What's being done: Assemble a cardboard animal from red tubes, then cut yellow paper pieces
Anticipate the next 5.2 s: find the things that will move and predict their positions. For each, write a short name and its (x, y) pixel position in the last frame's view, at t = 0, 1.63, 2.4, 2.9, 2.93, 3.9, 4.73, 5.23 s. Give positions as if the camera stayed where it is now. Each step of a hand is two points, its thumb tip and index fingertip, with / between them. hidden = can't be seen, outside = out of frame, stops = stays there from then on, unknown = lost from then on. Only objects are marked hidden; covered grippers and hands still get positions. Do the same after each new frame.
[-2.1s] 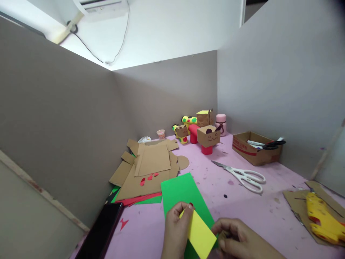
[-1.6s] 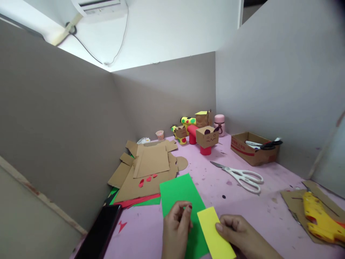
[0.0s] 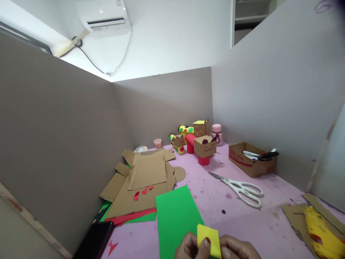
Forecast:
yellow paper piece: hidden (216, 247) (211, 235) (207, 231) (207, 231) (213, 246) (206, 232) (210, 241)

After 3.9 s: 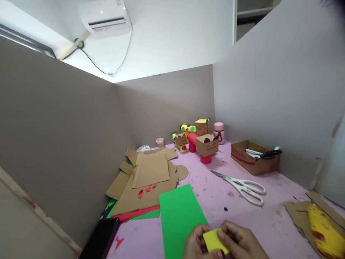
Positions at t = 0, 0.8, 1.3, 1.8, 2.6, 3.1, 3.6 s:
yellow paper piece: (215, 241) (209, 228) (213, 237) (216, 234) (213, 233) (212, 252) (199, 226)
green paper sheet: (181, 216) (181, 216) (181, 216) (181, 216) (158, 210) (161, 207) (161, 207)
white-handled scissors: (240, 186) (240, 186) (240, 186) (240, 186) (240, 186) (240, 186) (234, 181)
left hand: (224, 254)/(213, 238) (217, 242)/(208, 230) (224, 257)/(217, 238) (215, 242)/(212, 223) (189, 222)/(189, 207) (207, 230)/(203, 247) (200, 219)/(199, 224)

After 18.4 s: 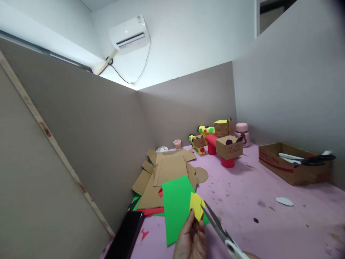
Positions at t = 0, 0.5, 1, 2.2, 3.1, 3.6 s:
yellow paper piece: (197, 206) (197, 206) (216, 220) (213, 223) (236, 240) (236, 241)
white-handled scissors: hidden hidden (255, 216) (268, 217) (247, 221) (245, 221)
left hand: (194, 210)/(196, 212) (193, 211)/(197, 210) (215, 223)/(210, 226) (208, 217)/(206, 227) (227, 232)/(236, 238) (228, 233)/(239, 243)

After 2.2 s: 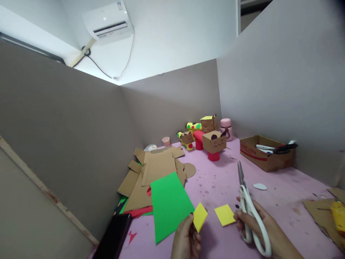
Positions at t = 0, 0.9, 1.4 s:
yellow paper piece: (200, 217) (220, 229) (220, 230)
white-handled scissors: (247, 204) (229, 211) (228, 211)
left hand: (195, 211)/(193, 222) (213, 223)/(221, 228) (213, 224)/(223, 232)
right hand: (232, 209)/(235, 201) (225, 237)/(221, 214) (225, 239)/(219, 214)

